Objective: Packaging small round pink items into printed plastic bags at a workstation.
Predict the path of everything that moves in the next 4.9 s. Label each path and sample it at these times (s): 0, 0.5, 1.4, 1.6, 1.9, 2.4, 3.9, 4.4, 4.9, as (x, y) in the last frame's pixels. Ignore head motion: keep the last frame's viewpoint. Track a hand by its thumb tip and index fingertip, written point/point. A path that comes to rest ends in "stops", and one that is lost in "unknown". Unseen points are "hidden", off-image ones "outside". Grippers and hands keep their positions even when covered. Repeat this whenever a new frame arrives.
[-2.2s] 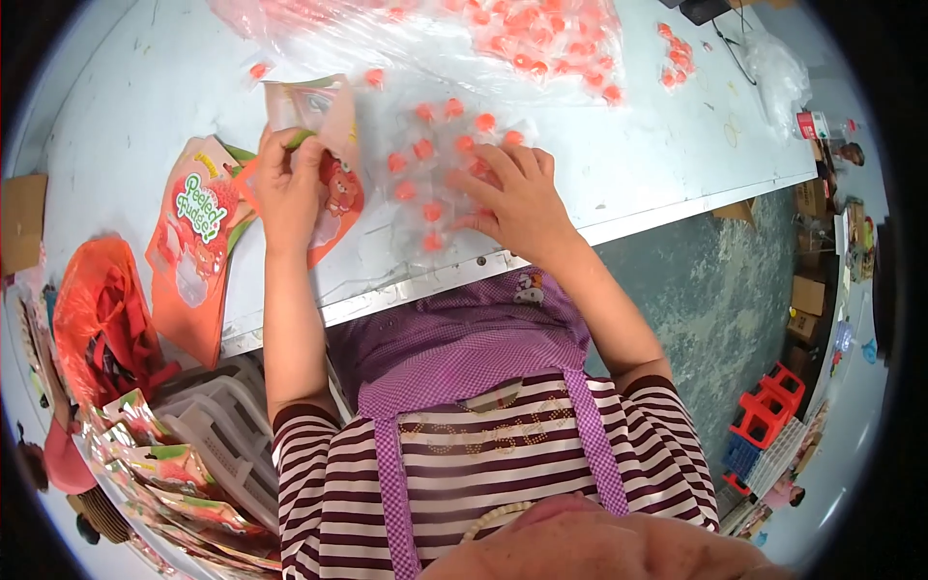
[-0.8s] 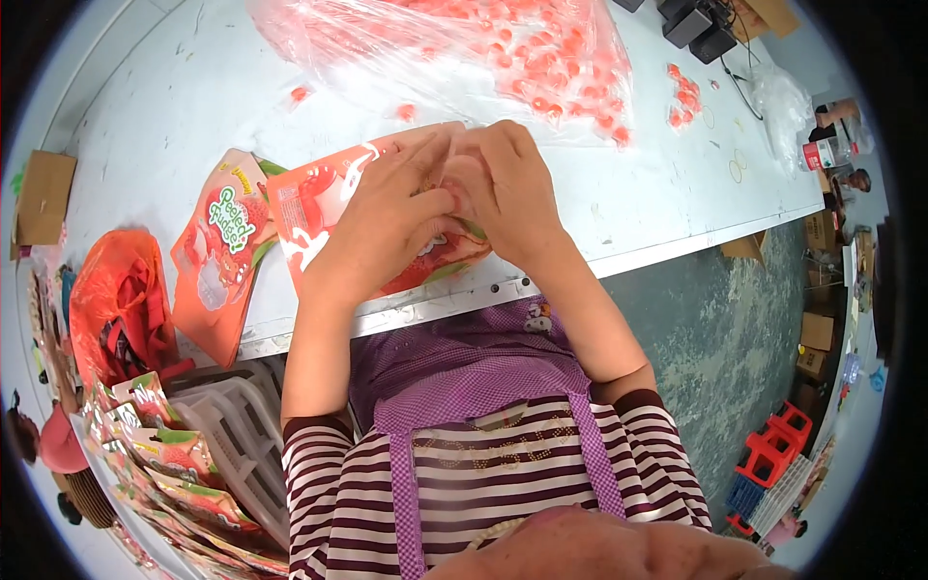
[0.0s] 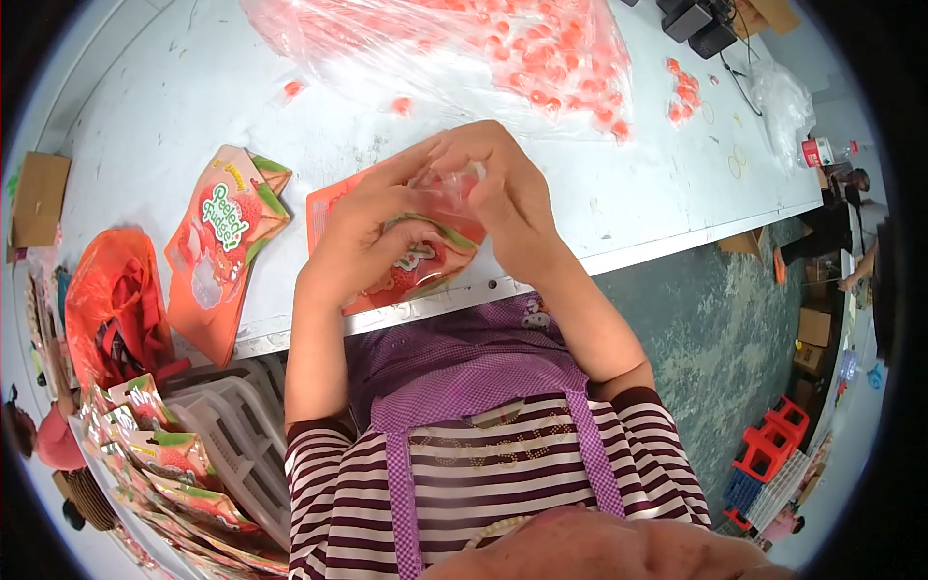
printed pink candy pouch: (394, 239) (388, 265) (314, 234) (330, 235) (337, 230) (354, 218) (394, 241) (415, 245) (423, 245)
handful of wrapped pink candies: (447, 191) (401, 205) (333, 227) (346, 232) (348, 226) (363, 215) hidden hidden hidden
handful of wrapped pink candies: (445, 185) (445, 185) (436, 182) (443, 187) (443, 181) hidden (433, 227) (418, 231) hidden
single wrapped pink candy: hidden (526, 177) (526, 177) (526, 177) (526, 177) (526, 177) (526, 177) (494, 197) (446, 226)
left hand: (426, 235)/(436, 215) (403, 247)/(395, 237) (296, 257)/(285, 249) (313, 261)/(301, 253) (323, 256)/(314, 246) (342, 243)/(330, 230) (413, 244)/(410, 242) (400, 262)/(391, 253) (443, 261)/(434, 255)
right hand: (471, 188)/(435, 173) (403, 314)/(402, 235) (413, 263)/(394, 191) (418, 251)/(401, 183) (422, 264)/(405, 195) (404, 214)/(414, 176) (441, 276)/(424, 223) (530, 183)/(524, 163) (500, 265)/(491, 229)

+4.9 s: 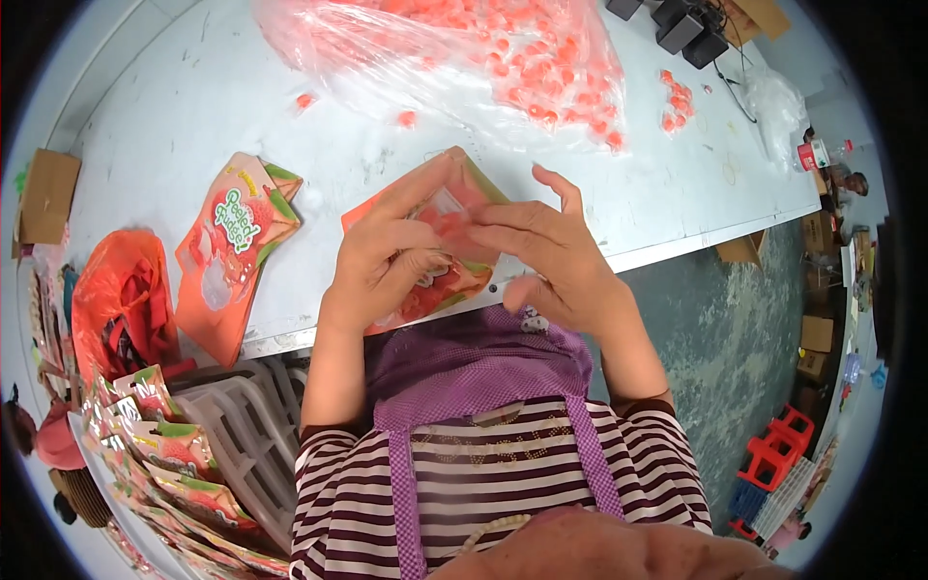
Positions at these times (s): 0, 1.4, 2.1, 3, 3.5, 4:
printed pink candy pouch: (428, 244) (531, 279) (516, 303) (525, 348) (520, 333) outside
left hand: (446, 258)/(438, 254) (434, 275)/(452, 250) (465, 289)/(456, 266) (507, 368)/(516, 354) (481, 401)/(473, 355) outside
right hand: (500, 264)/(491, 229) (606, 294)/(608, 284) (585, 309)/(597, 304) (561, 344)/(567, 343) (570, 336)/(578, 310) (479, 324)/(446, 278)

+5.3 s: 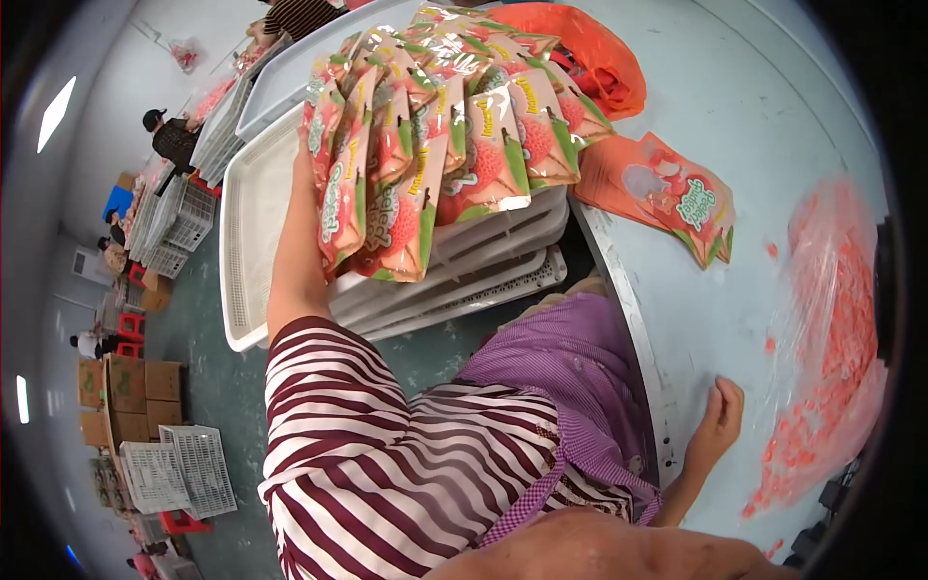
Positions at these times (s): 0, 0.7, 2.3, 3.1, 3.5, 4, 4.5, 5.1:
printed pink candy pouch: (663, 188) (664, 193) (682, 307) (680, 318) (687, 322) (677, 314) (675, 321) (682, 325)
large clear bag of pink candies: (826, 333) (826, 333) (826, 333) (826, 333) (826, 333) (826, 333) (807, 351) (823, 344)
left hand: (291, 134)/(306, 136) (251, 148)/(245, 140) (647, 357)/(670, 343) (672, 363)/(678, 356) (664, 360)/(679, 368) (673, 347)/(676, 347) (662, 354)/(675, 355) (664, 355)/(678, 358)
right hand: (713, 394)/(716, 383) (683, 257)/(707, 226) (692, 371)/(688, 372) (684, 370)/(704, 355) (691, 388)/(711, 369) (790, 359)/(809, 362) (774, 297)/(793, 301) (840, 312)/(848, 308)

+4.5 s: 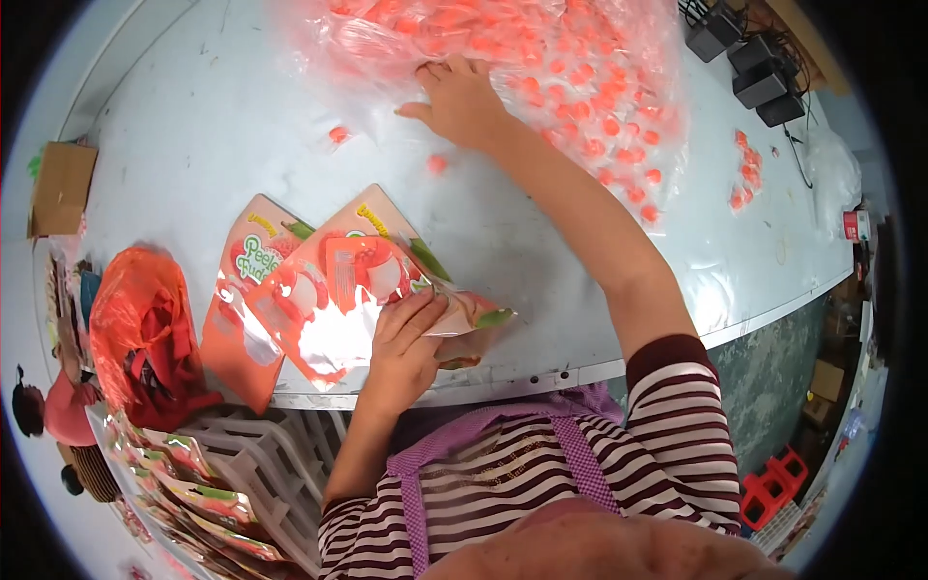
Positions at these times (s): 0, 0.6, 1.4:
large clear bag of pink candies: (493, 70) (490, 42) (501, 78)
left hand: (429, 345)/(433, 335) (431, 342)/(438, 330) (433, 322)/(433, 301)
right hand: (404, 114)/(420, 76) (451, 2)/outside (530, 89)/(529, 66)

